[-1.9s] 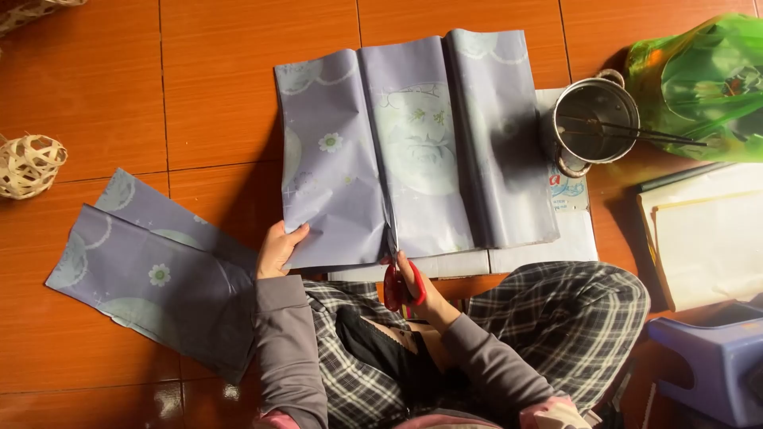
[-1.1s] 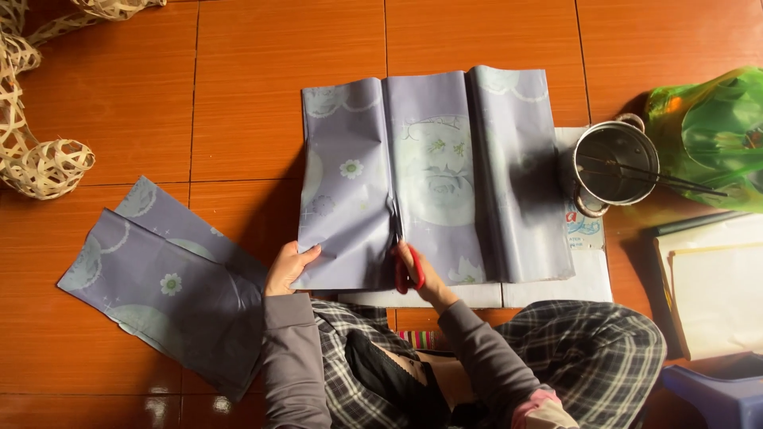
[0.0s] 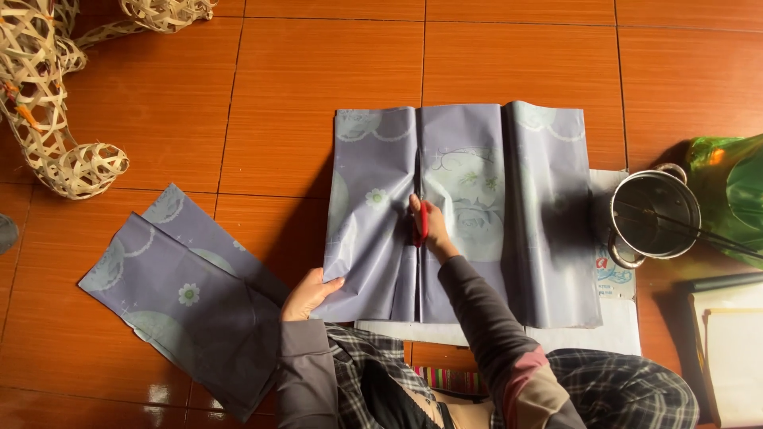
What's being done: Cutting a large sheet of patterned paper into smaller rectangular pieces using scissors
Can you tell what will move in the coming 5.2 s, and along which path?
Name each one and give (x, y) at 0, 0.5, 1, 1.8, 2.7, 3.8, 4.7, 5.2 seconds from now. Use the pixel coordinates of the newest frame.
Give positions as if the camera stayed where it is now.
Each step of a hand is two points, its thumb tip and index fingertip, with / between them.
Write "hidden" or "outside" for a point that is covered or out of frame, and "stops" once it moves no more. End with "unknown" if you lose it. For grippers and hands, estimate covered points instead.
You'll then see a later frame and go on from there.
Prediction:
red-handled scissors: (421, 209) (423, 189) (426, 169) (471, 273) (470, 300) (458, 290) stops
purple paper strip with daisy: (372, 212) (371, 214) (374, 216) (224, 274) (123, 357) (186, 344) (201, 306) (175, 345)
left hand: (339, 279)/(335, 284) (344, 280)/(338, 287) (340, 283)/(331, 291) (200, 330)/(220, 332) outside/(186, 421) (231, 393)/(214, 404) (221, 375)/(222, 377) (197, 374)/(184, 387)
right hand: (409, 195)/(408, 214) (409, 176)/(414, 198) (406, 153)/(413, 176) (440, 285)/(440, 299) (435, 323)/(440, 336) (252, 329)/(260, 304) (273, 311)/(274, 308) (256, 325)/(260, 320)

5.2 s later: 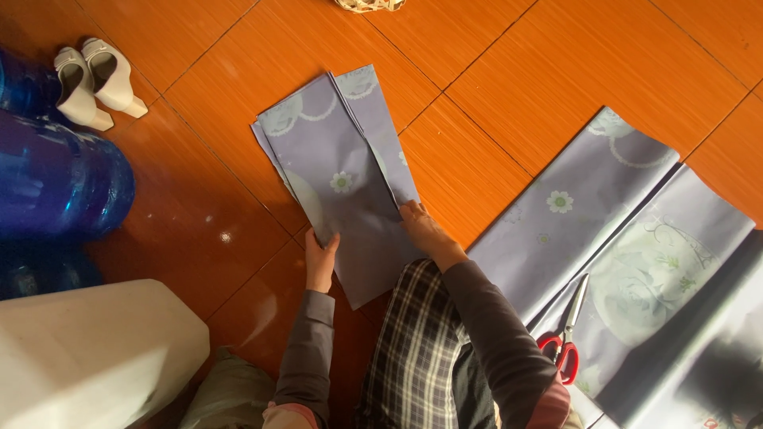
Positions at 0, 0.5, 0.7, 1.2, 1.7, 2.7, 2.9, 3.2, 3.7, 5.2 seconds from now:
red-handled scissors: (566, 335) (566, 335) (566, 335) (566, 335) (566, 335) (604, 344) (615, 346) (630, 345) (604, 330) (585, 382)
purple paper strip with daisy: (340, 188) (361, 163) (359, 171) (366, 173) (374, 150) (388, 130) stops
purple paper piece with rose medallion: (647, 282) (647, 282) (647, 282) (647, 282) (647, 282) (651, 282) (645, 279) (657, 276) (615, 243) (616, 243)
purple paper strip with daisy: (709, 337) (709, 337) (709, 337) (709, 337) (709, 337) (709, 337) (709, 337) (709, 337) (669, 305) (696, 338)
left hand: (343, 225)/(313, 223) (350, 218)/(331, 190) (342, 218)/(328, 198) (344, 214)/(338, 217) (363, 193)/(340, 182) (547, 301)/(545, 280) (556, 309)/(542, 287) (556, 275)/(558, 273) (556, 316)/(532, 305) (567, 323)/(550, 312)
right hand: (400, 225)/(404, 223) (412, 223)/(419, 192) (414, 232)/(420, 199) (423, 232)/(422, 201) (462, 262)/(465, 248) (604, 359)/(635, 355) (615, 360)/(632, 355) (631, 363)/(645, 357) (600, 348)/(620, 339) (616, 386)/(575, 378)

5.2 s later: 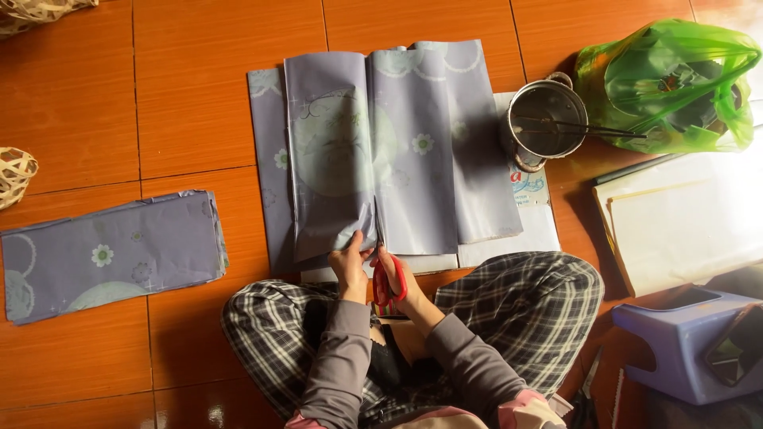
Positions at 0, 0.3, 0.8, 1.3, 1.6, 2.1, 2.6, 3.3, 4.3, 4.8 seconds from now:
red-handled scissors: (385, 260) (385, 252) (373, 231) (373, 196) (372, 181) (368, 158) (366, 143) (369, 119) (454, 181) (458, 180)
purple paper piece with rose medallion: (330, 155) (328, 159) (326, 164) (323, 166) (323, 164) (318, 162) (316, 162) (318, 165) (411, 166) (409, 169)
left hand: (359, 232)/(353, 235) (349, 236)/(342, 237) (344, 241)/(337, 244) (340, 246)/(341, 248) (343, 247)/(341, 247) (340, 245)/(343, 247) (340, 247)/(343, 248) (339, 252)/(342, 252) (362, 226)/(357, 220) (378, 215)/(367, 210)
right hand: (381, 247)/(368, 268) (397, 238)/(369, 253) (376, 216)/(365, 236) (368, 180)/(364, 222) (361, 168)/(371, 189) (356, 147)/(371, 167) (354, 130)/(366, 153) (356, 103)/(368, 128) (444, 197)/(453, 188) (455, 197)/(462, 192)

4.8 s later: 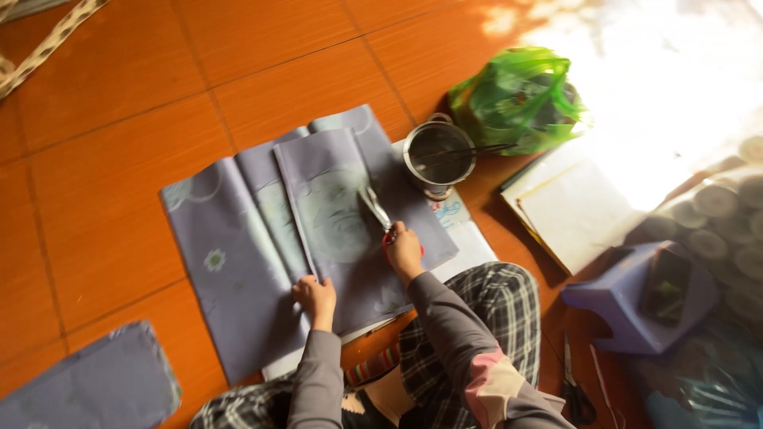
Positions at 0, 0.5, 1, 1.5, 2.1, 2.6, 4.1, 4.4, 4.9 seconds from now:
red-handled scissors: (385, 223) (380, 228) (363, 206) (349, 276) (318, 333) (308, 316) (301, 270) (294, 265) (387, 218)
purple paper piece with rose medallion: (340, 226) (336, 233) (270, 255) (295, 255) (295, 249) (296, 253) (301, 262) (302, 263) (348, 236)
left hand: (326, 278)/(314, 277) (336, 271)/(314, 273) (286, 283)/(288, 288) (285, 295)/(294, 303) (307, 287)/(306, 293) (300, 284)/(303, 293) (300, 295)/(303, 302) (298, 293)/(302, 301) (300, 289)/(293, 285)
right hand: (388, 238)/(392, 232) (383, 240)/(381, 229) (379, 227)/(370, 205) (358, 287)/(355, 273) (324, 323)/(321, 349) (310, 312)/(312, 328) (293, 261)/(300, 274) (287, 278)/(297, 276) (392, 224)/(391, 218)

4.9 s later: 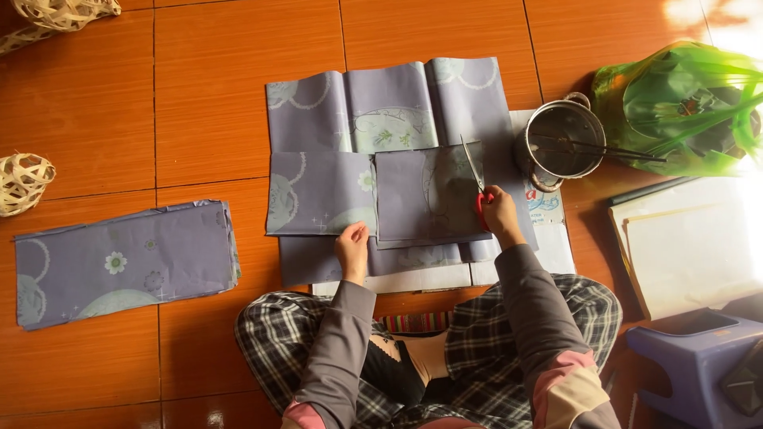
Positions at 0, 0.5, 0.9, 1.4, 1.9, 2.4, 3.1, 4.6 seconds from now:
red-handled scissors: (480, 191) (482, 193) (480, 197) (496, 198) stops
purple paper piece with rose medallion: (429, 194) (431, 200) (430, 201) (418, 207) (399, 215) (393, 250) (414, 315) (377, 260)
left hand: (368, 228)/(362, 222) (393, 213)/(376, 213) (408, 207)/(392, 205) (381, 229)/(378, 224) (355, 235)/(354, 228) (329, 257)/(330, 249) (345, 312)/(345, 317) (364, 241)/(358, 239)
right hand: (479, 198)/(480, 192) (482, 203)/(483, 195) (478, 207)/(480, 198) (491, 199)/(499, 199) (440, 218)/(437, 205) (440, 244)/(438, 232) (461, 274)/(459, 282) (393, 256)/(397, 256)

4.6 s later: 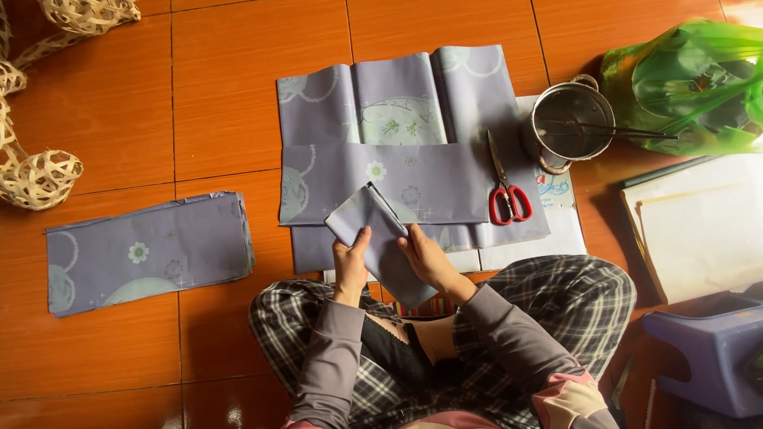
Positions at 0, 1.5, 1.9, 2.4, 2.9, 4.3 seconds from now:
red-handled scissors: (504, 185) (497, 186) (500, 180) (436, 217) (416, 247) (414, 255)
purple paper piece with rose medallion: (384, 244) (381, 204) (371, 205) (353, 199) (342, 199) (382, 217)
left hand: (371, 226)/(365, 224) (387, 242)/(387, 240) (383, 240)/(382, 238) (363, 235)/(360, 231) (349, 232)/(314, 249) (363, 255)/(364, 248)
right hand: (400, 241)/(404, 241) (496, 209)/(493, 198) (503, 207)/(502, 176) (439, 237)/(433, 220) (415, 258)/(402, 258) (416, 271)/(415, 267)

